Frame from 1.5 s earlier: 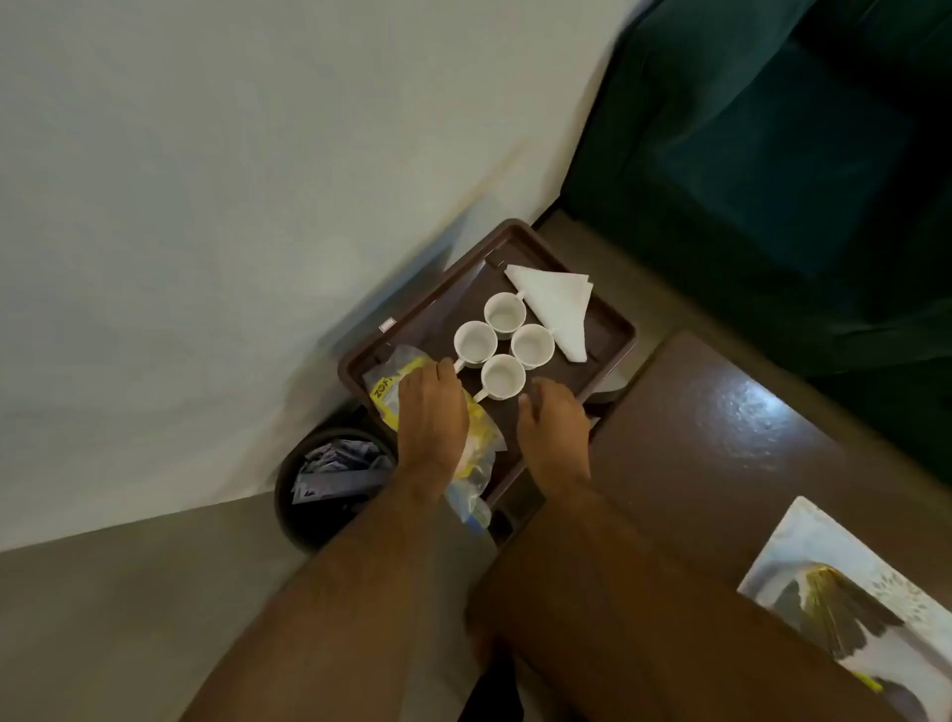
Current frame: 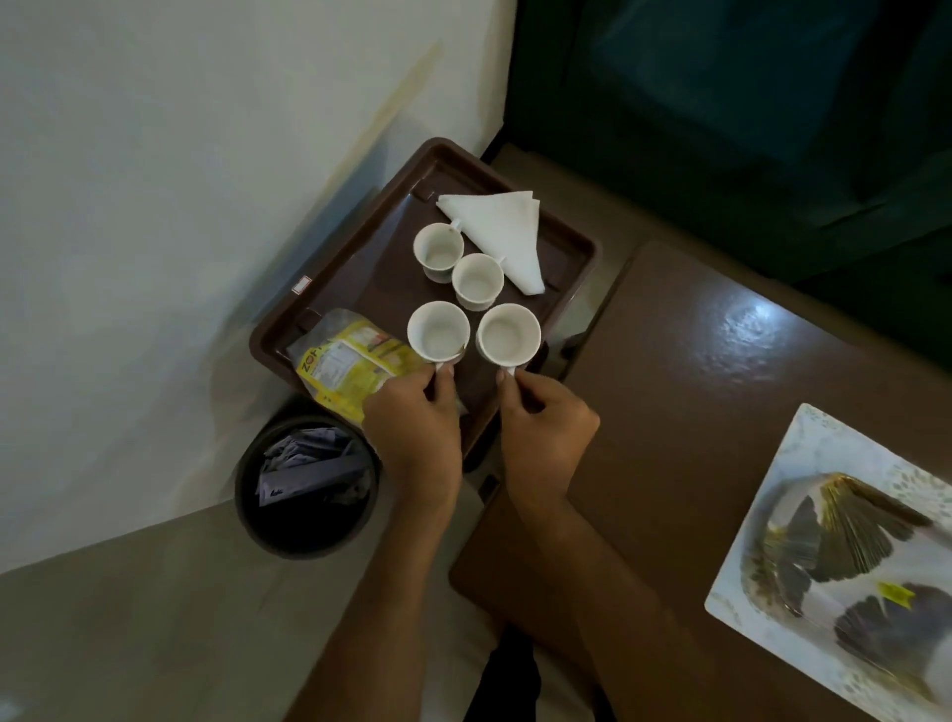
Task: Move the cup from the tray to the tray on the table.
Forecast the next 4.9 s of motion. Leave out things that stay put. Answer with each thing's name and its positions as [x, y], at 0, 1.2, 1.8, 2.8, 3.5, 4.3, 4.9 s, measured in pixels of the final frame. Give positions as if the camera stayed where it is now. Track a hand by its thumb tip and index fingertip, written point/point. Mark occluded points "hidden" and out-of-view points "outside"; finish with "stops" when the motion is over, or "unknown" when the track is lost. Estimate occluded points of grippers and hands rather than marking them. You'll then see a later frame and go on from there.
small white cup: [439, 333] [895, 593] [918, 631] [912, 631] hidden hidden hidden
small white cup: [509, 336] [949, 617] outside stops
left hand: [438, 363]/[440, 397] [879, 622]/[866, 619] [907, 659]/[897, 661] [913, 660]/[890, 651] [835, 596]/[794, 553] [489, 308]/[455, 255] [471, 298]/[430, 231]
right hand: [509, 372]/[502, 381] [928, 647]/[924, 644] outside outside [892, 606]/[939, 590] [521, 340]/[548, 286] [500, 302]/[502, 249]

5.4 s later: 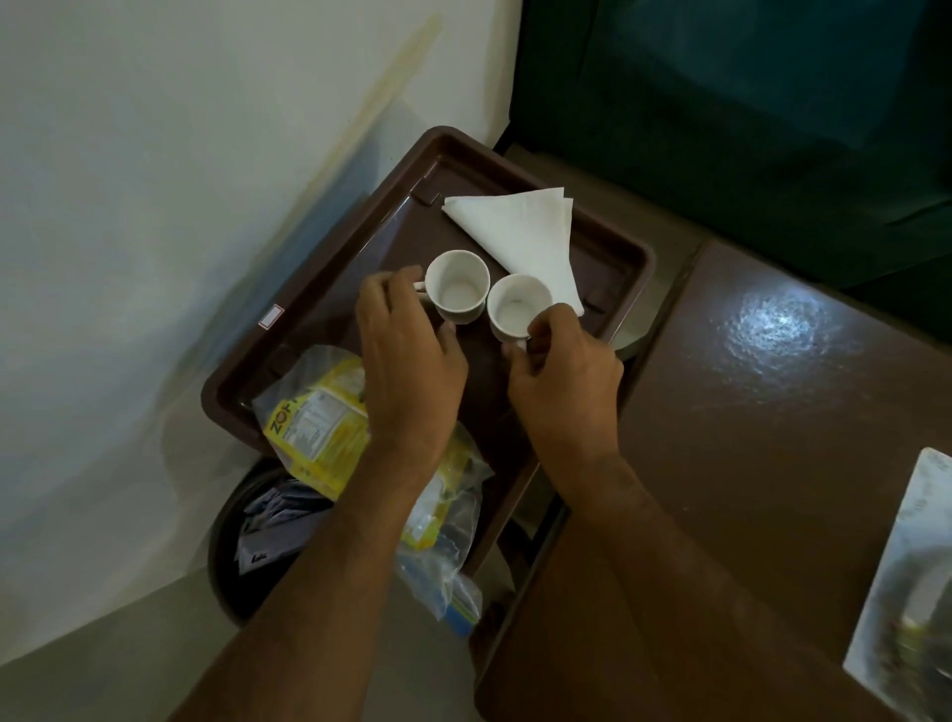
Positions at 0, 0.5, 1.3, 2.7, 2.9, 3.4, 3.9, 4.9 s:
small white cup: [457, 284] [455, 292] [598, 364] outside outside outside outside outside
small white cup: [519, 308] [519, 306] [725, 382] outside outside outside outside outside
left hand: [448, 321]/[418, 265] [449, 318]/[443, 349] [613, 408]/[620, 444] outside outside outside outside outside
right hand: [516, 348]/[536, 338] [514, 336]/[517, 370] [710, 425]/[701, 428] outside outside outside outside outside

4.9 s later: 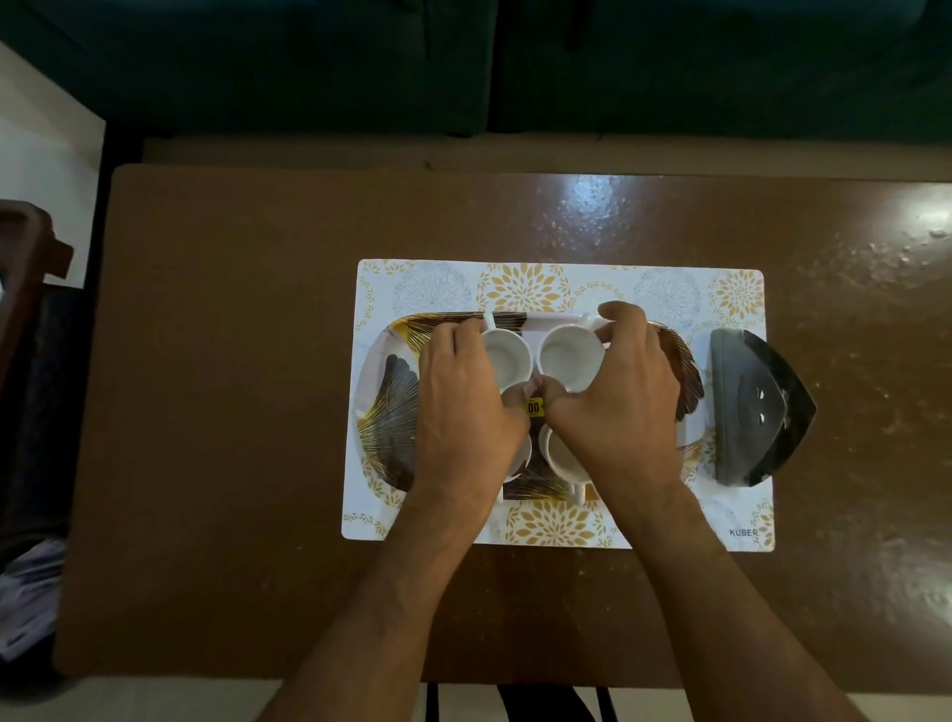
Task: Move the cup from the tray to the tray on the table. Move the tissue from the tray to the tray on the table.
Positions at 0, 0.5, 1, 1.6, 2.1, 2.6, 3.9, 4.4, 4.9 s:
small white cup: [518, 454] [518, 454] [518, 454] [518, 454] [494, 463] [498, 449] [496, 432] stops
left hand: [525, 379]/[479, 313] [524, 377]/[485, 308] [525, 379]/[486, 310] [523, 382]/[477, 319] [528, 471]/[476, 420] [526, 462]/[482, 411] [525, 458]/[477, 400] [451, 429]/[412, 381] [125, 406]/[91, 363]
right hand: [539, 381]/[602, 314] [549, 387]/[604, 311] [546, 383]/[607, 310] [541, 387]/[619, 315] [538, 478]/[598, 433] [549, 459]/[598, 423] [539, 466]/[597, 418] [498, 435]/[572, 379] [198, 410]/[249, 324]

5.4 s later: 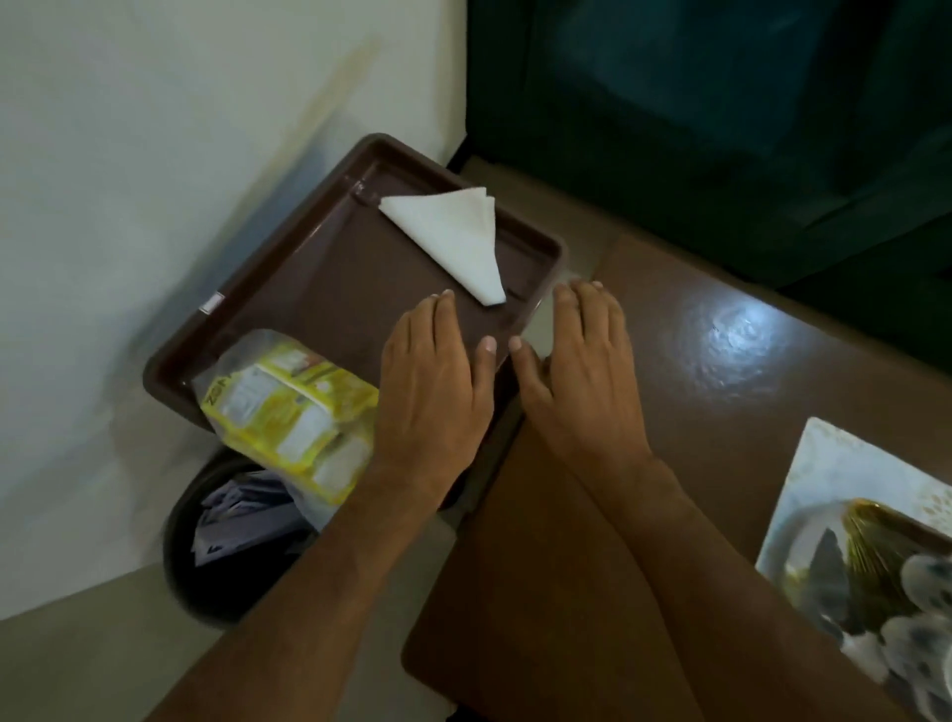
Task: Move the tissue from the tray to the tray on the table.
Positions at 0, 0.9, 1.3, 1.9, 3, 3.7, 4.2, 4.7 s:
folded white tissue: [455, 234] [442, 241] [440, 262] [448, 319] [642, 399] outside outside outside
left hand: [481, 338]/[442, 300] [430, 261]/[437, 258] [422, 273]/[432, 263] [414, 285]/[425, 282] [640, 404]/[652, 362] outside outside outside
right hand: [517, 336]/[565, 285] [448, 277]/[470, 243] [457, 258]/[495, 241] [463, 283]/[463, 252] [668, 409]/[686, 366] outside outside outside

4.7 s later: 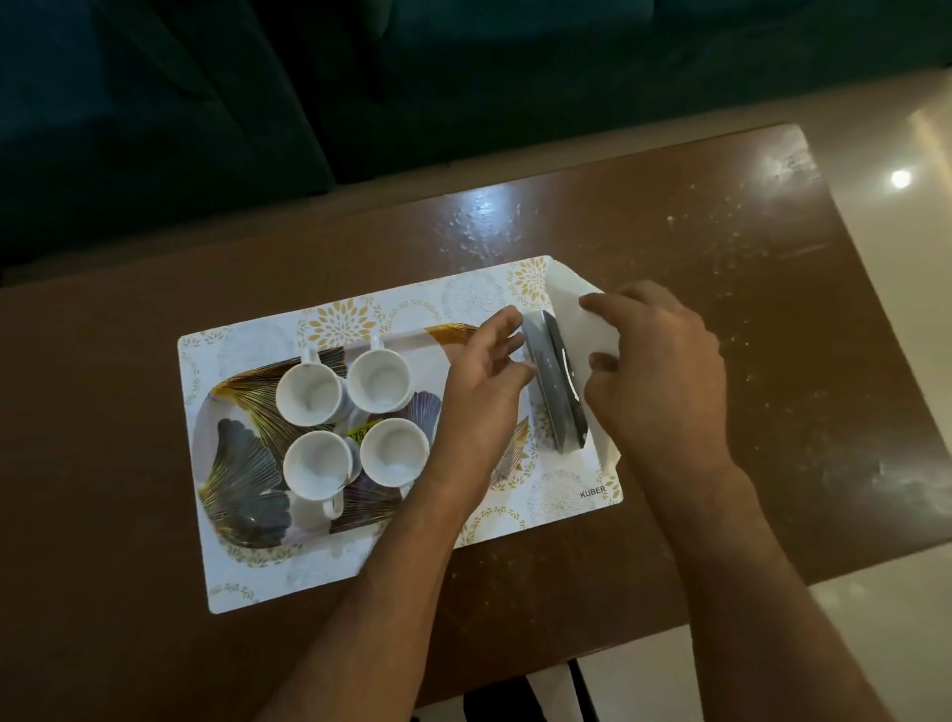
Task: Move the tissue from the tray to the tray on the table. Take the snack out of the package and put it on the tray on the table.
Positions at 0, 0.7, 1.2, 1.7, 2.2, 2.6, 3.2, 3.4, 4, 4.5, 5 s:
folded white tissue: [586, 342] [562, 363] [560, 349] [547, 348] [547, 348] hidden hidden hidden hidden hidden hidden
left hand: [519, 364]/[515, 304] [534, 374]/[526, 321] [504, 364]/[493, 307] [331, 359]/[305, 293] outside outside outside outside outside outside outside
right hand: [609, 355]/[589, 291] [589, 369]/[573, 335] [564, 355]/[563, 320] [374, 372]/[383, 315] [28, 477]/[54, 408] outside outside outside outside outside outside

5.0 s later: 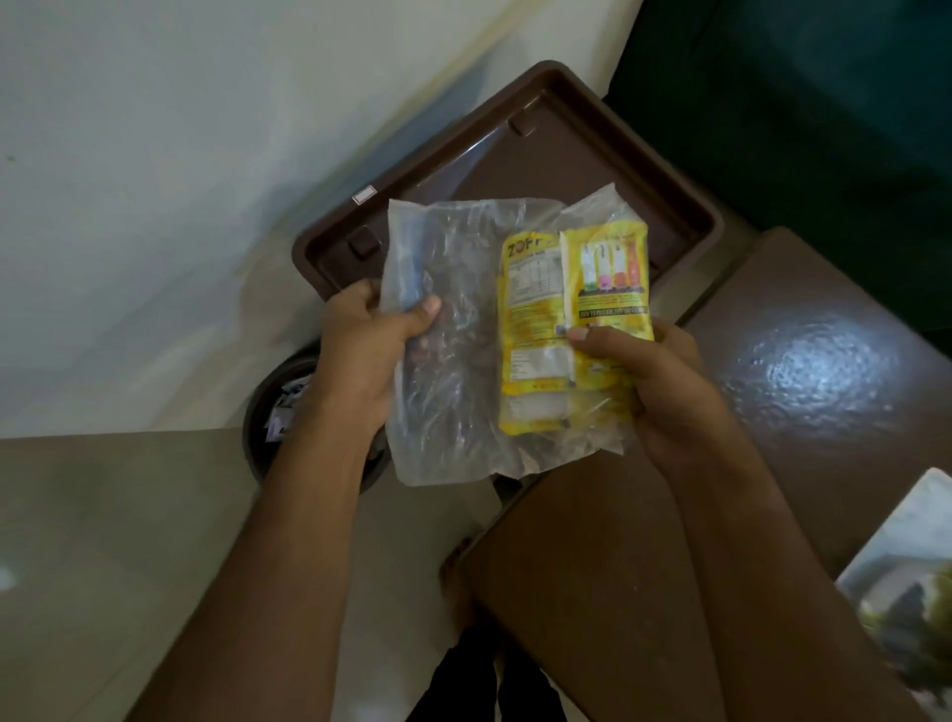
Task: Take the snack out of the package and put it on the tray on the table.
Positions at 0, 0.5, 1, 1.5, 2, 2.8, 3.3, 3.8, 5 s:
clear zip bag with blue seal: [513, 336] [530, 317] [534, 270] [511, 264] [518, 259] [545, 226] [524, 216] [556, 205] [558, 211]
yellow snack packets: [574, 325] [614, 306] [590, 266] [572, 286] [546, 275] [525, 270] [510, 285] [536, 303] [517, 304]
left hand: [434, 302]/[422, 292] [399, 286]/[392, 278] [415, 253]/[391, 241] [547, 357]/[528, 269] [454, 256]/[473, 237] [446, 187]/[439, 166] [430, 145]/[410, 153] [478, 193]/[446, 183] [512, 166]/[471, 168]
right hand: [571, 339]/[573, 319] [625, 323]/[624, 305] [582, 243]/[590, 247] [584, 249]/[570, 265] [588, 289]/[676, 234] [577, 217]/[619, 184] [569, 210]/[586, 167] [608, 205]/[646, 185] [628, 232]/[636, 212]

